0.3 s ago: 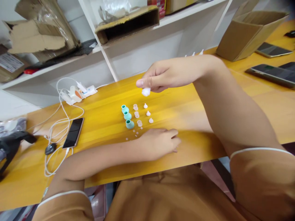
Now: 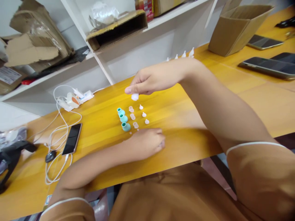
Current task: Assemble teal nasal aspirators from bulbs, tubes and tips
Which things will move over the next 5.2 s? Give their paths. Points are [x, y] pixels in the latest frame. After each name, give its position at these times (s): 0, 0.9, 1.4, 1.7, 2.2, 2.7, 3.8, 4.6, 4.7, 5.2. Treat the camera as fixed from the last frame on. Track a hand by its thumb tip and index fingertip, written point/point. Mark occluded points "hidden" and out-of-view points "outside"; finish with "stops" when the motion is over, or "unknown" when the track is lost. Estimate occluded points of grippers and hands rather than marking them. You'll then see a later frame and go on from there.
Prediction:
white nozzle tip: [135, 97] [130, 106] [129, 109] [134, 103] [139, 97] [139, 102] stops
teal bulb: hidden [109, 113] [108, 115] [110, 113] [112, 112] [114, 110] [111, 95] [119, 106] stops
clear plastic tube: hidden [114, 109] [113, 109] [113, 108] [113, 106] [114, 104] [121, 79] [130, 102] stops
left hand: [161, 144]/[159, 147] [131, 110]/[121, 112] [126, 114]/[121, 116] [127, 135]/[127, 141] [127, 140]/[129, 144] [114, 114]/[118, 104] [111, 96]/[108, 86] [119, 107]/[119, 103] stops
right hand: [124, 93]/[144, 94] [117, 106]/[139, 104] [115, 109]/[137, 110] unknown

